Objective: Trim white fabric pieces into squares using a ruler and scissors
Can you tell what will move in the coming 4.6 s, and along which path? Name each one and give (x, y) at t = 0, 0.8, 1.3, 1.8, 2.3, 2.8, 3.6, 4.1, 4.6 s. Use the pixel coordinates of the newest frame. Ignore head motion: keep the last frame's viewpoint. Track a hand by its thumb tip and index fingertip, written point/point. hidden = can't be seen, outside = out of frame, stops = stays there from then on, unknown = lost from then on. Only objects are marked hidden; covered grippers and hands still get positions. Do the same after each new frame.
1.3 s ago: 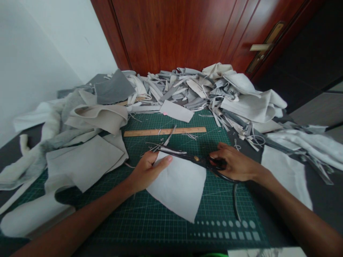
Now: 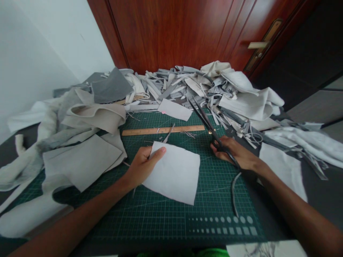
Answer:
left hand: (166, 149)/(161, 164) (163, 144)/(167, 146) (166, 147)/(171, 148) (167, 148)/(172, 150) (168, 148)/(172, 151) (166, 149)/(170, 152) (164, 151)/(169, 154) (165, 149)/(170, 150) (166, 151)/(166, 159)
right hand: (214, 154)/(219, 156) (216, 154)/(215, 149) (215, 156)/(214, 150) (215, 158)/(213, 148) (215, 158)/(215, 150) (217, 157)/(218, 151) (217, 155)/(223, 153) (217, 156)/(223, 156) (217, 156)/(224, 157)

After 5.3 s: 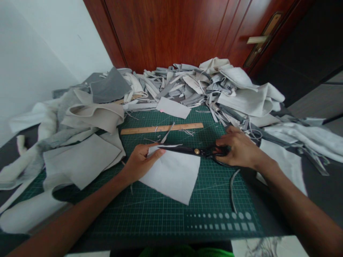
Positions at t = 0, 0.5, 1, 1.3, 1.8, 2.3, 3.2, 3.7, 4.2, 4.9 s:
left hand: (164, 150)/(166, 156) (169, 155)/(171, 160) (168, 159)/(167, 167) (169, 158)/(168, 166) (169, 157)/(166, 167) (161, 144)/(161, 151) (164, 148)/(169, 150) (167, 149)/(170, 151) (167, 149)/(170, 153) (165, 151)/(167, 156)
right hand: (215, 154)/(223, 156) (211, 161)/(215, 160) (211, 159)/(218, 160) (211, 158)/(220, 160) (210, 156)/(217, 159) (212, 148)/(216, 148) (214, 157)/(211, 149) (212, 159)/(210, 150) (211, 156)/(212, 148) (211, 155)/(215, 151)

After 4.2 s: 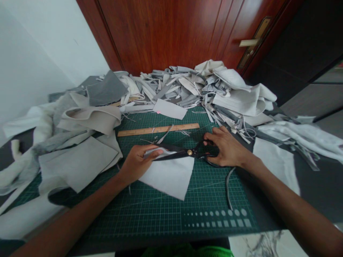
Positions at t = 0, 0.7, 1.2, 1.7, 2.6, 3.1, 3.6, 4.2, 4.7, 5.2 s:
left hand: (163, 150)/(167, 154) (161, 151)/(164, 157) (159, 152)/(165, 153) (160, 151)/(164, 153) (163, 155)/(165, 160) (163, 159)/(166, 163) (164, 159)/(165, 164) (164, 160)/(167, 162) (166, 159)/(170, 162) (163, 150)/(167, 151)
right hand: (207, 156)/(207, 148) (207, 154)/(211, 151) (208, 152)/(212, 151) (207, 152)/(213, 152) (206, 154)/(210, 153) (204, 154)/(209, 152) (204, 152)/(210, 153) (204, 152)/(210, 153) (204, 149)/(211, 153) (207, 149)/(209, 148)

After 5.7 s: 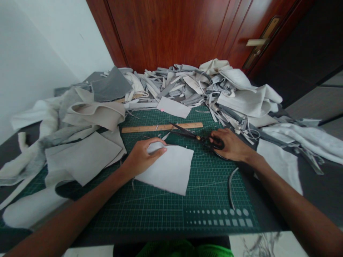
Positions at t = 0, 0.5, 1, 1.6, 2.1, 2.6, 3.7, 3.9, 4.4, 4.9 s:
left hand: (165, 148)/(166, 146) (160, 141)/(160, 140) (162, 143)/(162, 142) (162, 143)/(163, 143) (160, 141)/(161, 141) stops
right hand: (212, 147)/(213, 145) (221, 148)/(217, 141) (221, 148)/(217, 141) (220, 149)/(216, 141) (220, 150)/(216, 143) (219, 150)/(215, 143) (218, 150)/(217, 145) (218, 150)/(217, 145) (218, 150)/(219, 146) (219, 149)/(222, 148)

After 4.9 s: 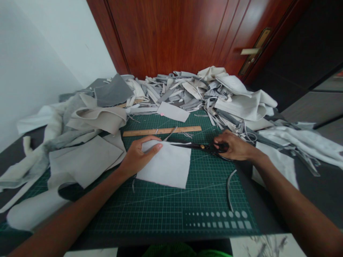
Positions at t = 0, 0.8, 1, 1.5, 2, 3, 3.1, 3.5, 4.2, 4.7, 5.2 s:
right hand: (217, 151)/(220, 151) (217, 152)/(224, 152) (218, 152)/(223, 152) (217, 152)/(218, 148) (217, 154)/(217, 149) (215, 153)/(218, 151) (215, 153)/(218, 151) (215, 152)/(218, 151) (214, 152)/(219, 152) (214, 152)/(219, 152) (213, 144)/(225, 149)

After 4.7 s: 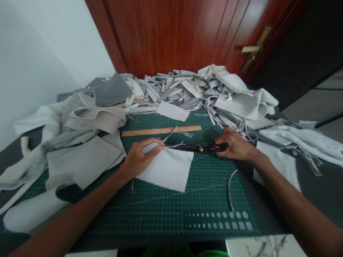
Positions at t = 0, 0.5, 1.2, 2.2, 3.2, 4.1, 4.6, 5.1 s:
left hand: (162, 147)/(165, 147) (162, 147)/(165, 147) (156, 147)/(157, 126) (156, 168)/(149, 163) (157, 144)/(153, 145) (159, 148)/(160, 150) (161, 149)/(161, 151) (162, 150)/(162, 151)
right hand: (214, 152)/(220, 152) (214, 144)/(225, 148) (211, 140)/(216, 142) (209, 142)/(214, 142) (210, 151)/(210, 144) (215, 156)/(214, 151) stops

